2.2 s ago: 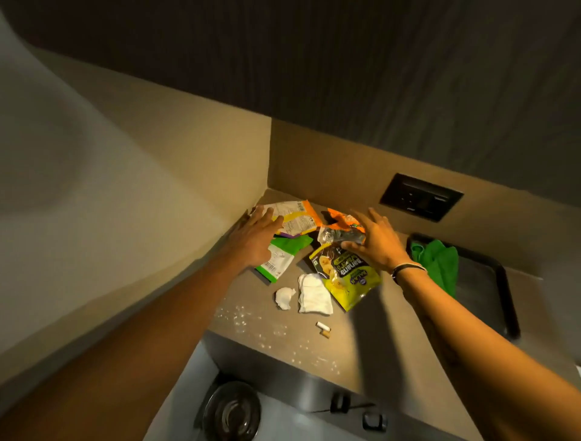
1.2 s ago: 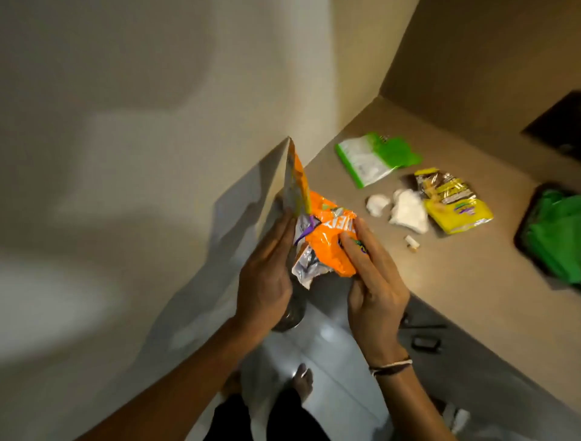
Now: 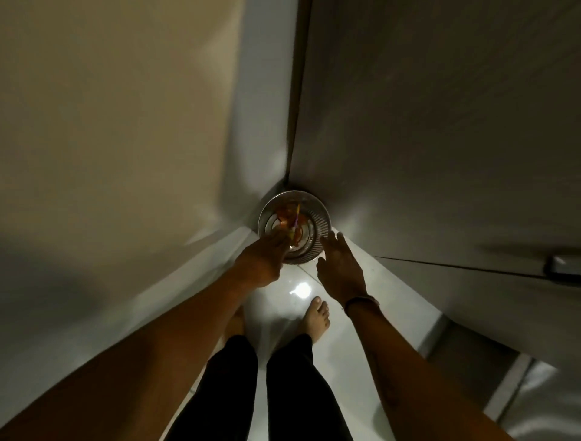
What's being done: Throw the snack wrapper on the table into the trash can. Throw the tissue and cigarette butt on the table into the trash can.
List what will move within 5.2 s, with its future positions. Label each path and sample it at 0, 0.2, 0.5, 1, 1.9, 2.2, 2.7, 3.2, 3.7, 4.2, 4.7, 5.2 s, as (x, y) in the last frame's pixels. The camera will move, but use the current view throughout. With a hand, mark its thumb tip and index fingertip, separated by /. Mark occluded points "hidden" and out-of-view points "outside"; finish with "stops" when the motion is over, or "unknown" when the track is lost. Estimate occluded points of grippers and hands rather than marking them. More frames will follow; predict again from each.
green and white snack wrapper: outside outside outside outside hidden hidden (275, 237) (288, 232) (296, 224) stops
yellow banana chips wrapper: hidden hidden hidden hidden hidden hidden (346, 289) (307, 258) (305, 251) stops
folded white tissue: outside outside outside outside outside outside outside outside outside outside outside (402, 123)
left hand: (282, 264)/(291, 232) (290, 271)/(291, 223) (332, 249)/(309, 136) unknown
right hand: (321, 259)/(323, 232) (325, 262)/(344, 226) (379, 238)/(458, 143) unknown

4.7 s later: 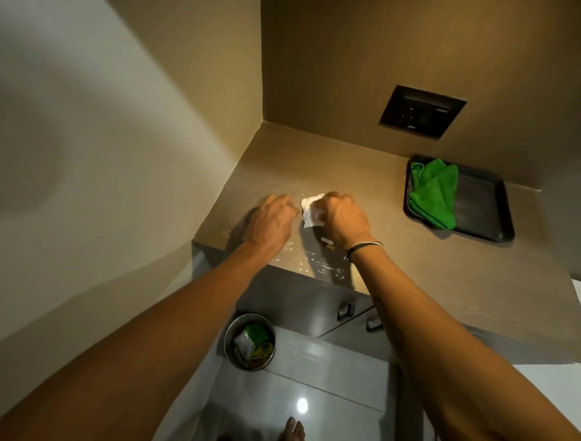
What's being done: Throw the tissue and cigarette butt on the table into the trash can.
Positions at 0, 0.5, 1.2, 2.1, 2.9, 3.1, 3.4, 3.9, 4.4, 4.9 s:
folded white tissue: (313, 210) (238, 310) (253, 355) stops
white cigarette butt: (326, 241) (326, 241) (326, 241) (326, 241) (311, 244) (307, 245) (228, 315) hidden hidden hidden
orange-tipped cigarette butt: (330, 246) (330, 246) (330, 246) (330, 246) (319, 251) (316, 253) (258, 321) hidden hidden hidden
left hand: (286, 219)/(296, 210) (211, 311)/(215, 301) (237, 364)/(239, 342) (287, 279)/(276, 239) (323, 242)/(325, 234) (296, 250)/(297, 243) (221, 318)/(222, 314) (242, 347)/(238, 344) (239, 373)/(232, 353) (310, 287)/(299, 248)
right hand: (330, 217)/(321, 207) (249, 319)/(247, 308) (264, 355)/(262, 341) (333, 278)/(341, 248) (333, 250)/(336, 243) (318, 260)/(319, 253) (259, 326)/(261, 320) (255, 342)/(258, 338) (260, 362)/(269, 341) (350, 276)/(366, 248)

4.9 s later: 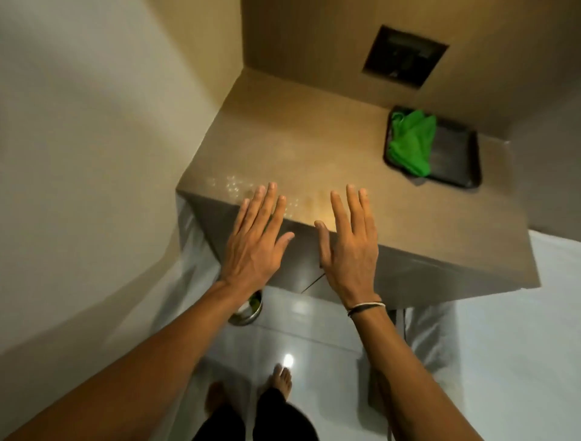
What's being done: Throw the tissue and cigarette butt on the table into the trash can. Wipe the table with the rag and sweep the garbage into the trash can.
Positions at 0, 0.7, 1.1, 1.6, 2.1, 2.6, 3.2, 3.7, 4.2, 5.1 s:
green rag: (412, 142) (407, 140) (405, 135) (352, 169) (257, 301) (257, 303) (260, 311) (333, 212) (318, 195) (302, 171)
round metal trash can: (246, 308) (246, 308) (246, 308) (246, 308) (246, 308) (238, 296) (228, 305) (225, 284) (252, 270) (221, 262)
left hand: (293, 228)/(282, 192) (354, 156)/(339, 131) (354, 156)/(339, 131) (325, 188)/(311, 154) (223, 316)/(208, 296) (229, 306)/(216, 306) (207, 320)/(199, 313) (186, 300)/(185, 287) (218, 295)/(216, 279) (192, 283)/(187, 272)
right hand: (330, 215)/(345, 188) (395, 130)/(403, 116) (404, 136)/(410, 116) (354, 184)/(362, 147) (257, 313)/(255, 282) (251, 303)/(256, 289) (255, 297)/(255, 283) (337, 195)/(340, 171) (305, 220)/(315, 182) (303, 184)/(301, 160)

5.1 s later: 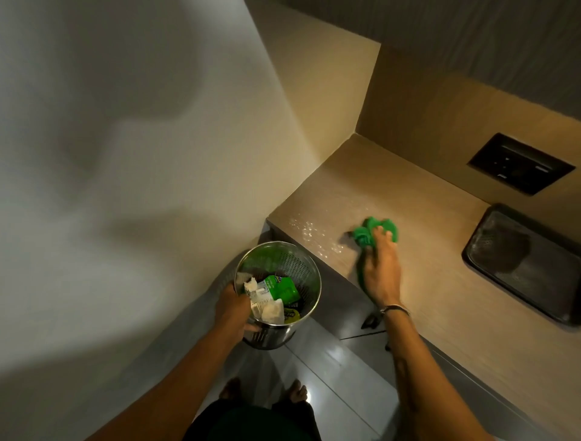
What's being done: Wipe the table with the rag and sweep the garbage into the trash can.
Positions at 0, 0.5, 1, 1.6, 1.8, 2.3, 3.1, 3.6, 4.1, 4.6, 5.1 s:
green rag: (373, 238) (336, 268) (398, 208) (327, 210) (291, 212) (285, 225) (264, 294) (277, 339) (294, 332) (292, 336) (336, 312)
round metal trash can: (278, 288) (271, 283) (270, 284) (270, 283) (271, 283) (273, 286) (276, 312) (265, 335) (281, 317) stops
left hand: (251, 296)/(250, 285) (244, 291)/(245, 283) (246, 289)/(247, 285) (244, 288)/(250, 285) (245, 285)/(250, 284) (245, 287)/(249, 283) (247, 317)/(247, 308) (248, 343)/(247, 335) (265, 325)/(267, 314) (272, 328)/(266, 308) (317, 298)/(320, 265)
right hand: (370, 251)/(375, 229) (350, 259)/(347, 238) (387, 205)/(406, 195) (313, 215)/(324, 194) (292, 231)/(287, 210) (306, 232)/(300, 210) (271, 298)/(264, 284) (276, 336)/(277, 326) (295, 319)/(293, 315) (293, 323)/(292, 316) (352, 310)/(356, 289)

